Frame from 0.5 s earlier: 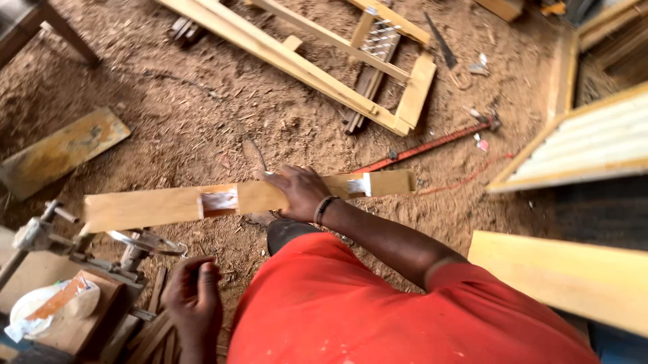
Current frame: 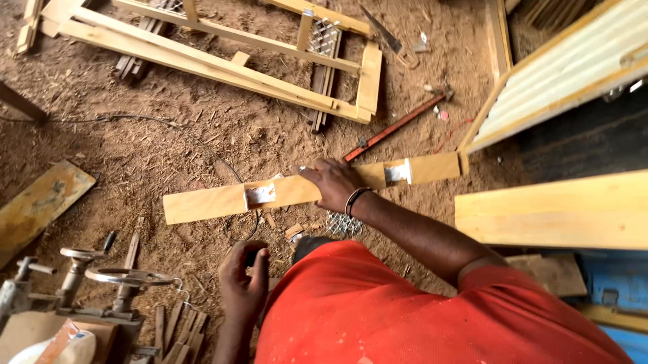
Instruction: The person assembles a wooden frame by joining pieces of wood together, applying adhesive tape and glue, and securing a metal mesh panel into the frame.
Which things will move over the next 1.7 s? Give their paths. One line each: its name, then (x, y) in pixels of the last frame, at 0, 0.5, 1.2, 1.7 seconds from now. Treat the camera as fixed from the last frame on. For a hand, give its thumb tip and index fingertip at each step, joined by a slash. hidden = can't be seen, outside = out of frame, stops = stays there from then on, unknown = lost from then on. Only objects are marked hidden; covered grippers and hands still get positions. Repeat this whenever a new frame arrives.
notched wooden plank with glue: (312, 187) (333, 172) (323, 115) (302, 108)
left hand: (263, 250)/(266, 248) (296, 239)/(293, 231) (353, 152)/(342, 141) (335, 134)/(326, 122)
right hand: (317, 205)/(295, 167) (340, 190)/(326, 152) (354, 101)/(339, 96) (375, 149)/(371, 130)

